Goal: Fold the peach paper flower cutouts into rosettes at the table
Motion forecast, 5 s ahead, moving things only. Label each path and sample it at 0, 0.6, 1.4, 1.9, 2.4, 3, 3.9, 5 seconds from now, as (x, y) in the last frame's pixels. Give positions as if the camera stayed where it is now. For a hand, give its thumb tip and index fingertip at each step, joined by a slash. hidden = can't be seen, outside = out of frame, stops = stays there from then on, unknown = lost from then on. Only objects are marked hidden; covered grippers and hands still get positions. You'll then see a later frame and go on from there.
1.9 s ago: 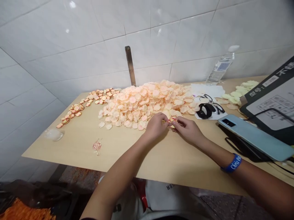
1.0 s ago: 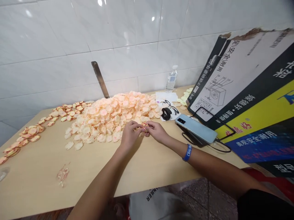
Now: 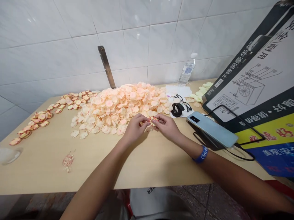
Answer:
red-edged stack of paper flower cutouts: (151, 120) (154, 120) (179, 131) (178, 116) (178, 120) (178, 124) stops
peach paper flower cutout: hidden (145, 121) (134, 110) (141, 114) (149, 120) (151, 124) (140, 114) (144, 117)
left hand: (148, 122)/(150, 123) (147, 119)/(148, 121) (134, 108)/(132, 115) (146, 116)/(140, 115) (154, 122)/(149, 124) (152, 120)/(150, 126) (145, 115)/(140, 116) (149, 119)/(146, 115)
right hand: (151, 120)/(153, 122) (152, 118)/(154, 120) (170, 128)/(173, 132) (178, 114)/(177, 115) (170, 121)/(169, 120) (152, 123)/(154, 124) (162, 113)/(166, 115) (159, 121)/(160, 121)

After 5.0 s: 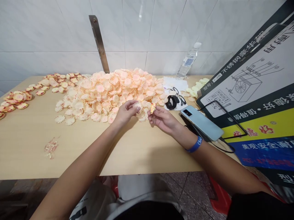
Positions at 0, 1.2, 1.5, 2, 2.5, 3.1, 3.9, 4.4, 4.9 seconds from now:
peach paper flower cutout: (137, 106) (145, 111) (144, 115) (143, 113) (143, 116) (133, 106) (145, 111) (141, 115) (132, 105)
left hand: (143, 108)/(139, 104) (150, 114)/(146, 116) (146, 112)/(142, 118) (147, 113)/(139, 116) (148, 120)/(140, 118) (135, 104)/(133, 110) (148, 112)/(141, 118) (149, 120)/(140, 119) (135, 100)/(131, 105)
right hand: (152, 112)/(153, 112) (146, 115)/(149, 117) (145, 116)/(147, 118) (146, 116)/(146, 115) (146, 116)/(146, 116) (146, 113)/(152, 119) (147, 113)/(149, 114) (146, 116)/(147, 117) (151, 110)/(152, 110)

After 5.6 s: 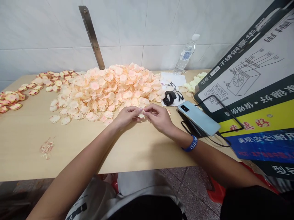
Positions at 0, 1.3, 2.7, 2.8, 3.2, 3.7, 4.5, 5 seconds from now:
red-edged stack of paper flower cutouts: (169, 112) (169, 112) (169, 112) (169, 112) (169, 112) (169, 112) (165, 113) (146, 108)
peach paper flower cutout: (142, 114) (133, 105) (139, 111) (141, 112) (139, 111) hidden hidden hidden
left hand: (146, 110)/(143, 115) (134, 102)/(130, 105) (146, 112)/(141, 112) (145, 113)/(140, 112) (143, 115)/(139, 113) (129, 101)/(129, 96) (129, 103)/(132, 100) (143, 111)/(144, 106)
right hand: (143, 113)/(144, 114) (146, 113)/(145, 118) (143, 112)/(143, 114) (142, 113)/(143, 114) (141, 115)/(141, 116) (142, 112)/(144, 115) (163, 115)/(162, 111) (148, 109)/(143, 105)

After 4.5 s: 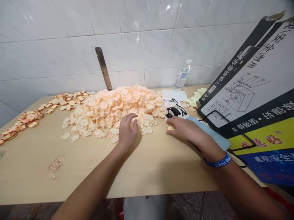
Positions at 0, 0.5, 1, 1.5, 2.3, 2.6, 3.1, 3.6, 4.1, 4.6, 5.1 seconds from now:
red-edged stack of paper flower cutouts: (170, 128) (152, 124) (148, 126) (149, 124) (148, 129) (148, 127) (147, 129) (148, 130) (151, 126) (150, 124) (154, 120)
peach paper flower cutout: hidden hidden hidden hidden hidden hidden hidden hidden (134, 117) (140, 136) (147, 159)
left hand: (135, 120)/(138, 116) (149, 127)/(150, 122) (152, 128)/(145, 128) (148, 128)/(148, 121) (143, 125)/(148, 125) (144, 125)/(147, 127) (143, 125)/(144, 127) (144, 125)/(143, 128) (132, 113)/(131, 115) (136, 117)/(136, 113) (148, 139)/(148, 140)
right hand: (169, 130)/(168, 126) (153, 125)/(149, 121) (150, 129)/(149, 127) (150, 126)/(152, 130) (149, 129)/(148, 130) (148, 129)/(148, 130) (148, 128)/(150, 132) (148, 129)/(154, 133) (152, 125)/(154, 129) (152, 124)/(154, 128) (156, 121)/(158, 126)

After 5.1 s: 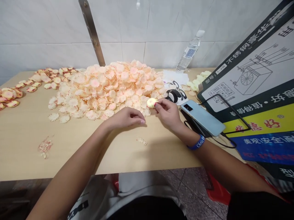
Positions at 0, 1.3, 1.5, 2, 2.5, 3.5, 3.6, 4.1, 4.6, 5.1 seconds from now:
red-edged stack of paper flower cutouts: (152, 103) (143, 118) (143, 116) (145, 111) (148, 108) (144, 110) (144, 111) (147, 107) stops
peach paper flower cutout: (142, 141) (137, 110) (136, 108) (137, 106) hidden hidden hidden hidden hidden hidden
left hand: (144, 122)/(144, 123) (139, 104)/(138, 108) (138, 102)/(137, 106) (136, 101)/(138, 104) (147, 111)/(148, 110) (145, 111)/(142, 112) (146, 111)/(142, 112) (147, 106)/(144, 108) (149, 109)/(145, 111) (145, 108)/(142, 107)
right hand: (154, 104)/(156, 109) (146, 118)/(143, 121) (147, 116)/(144, 118) (148, 111)/(146, 114) (149, 109)/(150, 115) (146, 110)/(147, 113) (145, 113)/(147, 112) (149, 106)/(149, 110) (146, 111)/(146, 110) (148, 107)/(147, 108)

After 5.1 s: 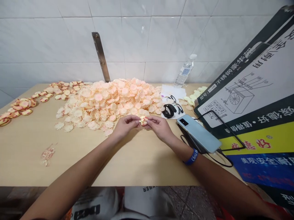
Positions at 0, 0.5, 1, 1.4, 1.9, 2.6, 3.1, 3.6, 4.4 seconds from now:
red-edged stack of paper flower cutouts: (143, 120) (143, 120) (141, 122) (140, 125) (138, 125) (141, 128) (150, 122) (154, 113) (146, 125)
peach paper flower cutout: hidden hidden hidden hidden hidden hidden hidden (146, 141) (153, 144)
left hand: (141, 122)/(139, 120) (138, 120)/(139, 120) (138, 122)/(141, 119) (138, 127)/(143, 123) (134, 125)/(140, 122) (138, 125)/(146, 126) (116, 103)/(120, 102) (148, 135)/(149, 138) (144, 125)/(144, 127)
right hand: (145, 120)/(144, 121) (143, 120)/(144, 122) (143, 122)/(143, 125) (142, 127)/(141, 130) (141, 125)/(143, 128) (142, 128)/(148, 137) (151, 125)/(156, 135) (154, 116)/(150, 121) (144, 127)/(147, 134)

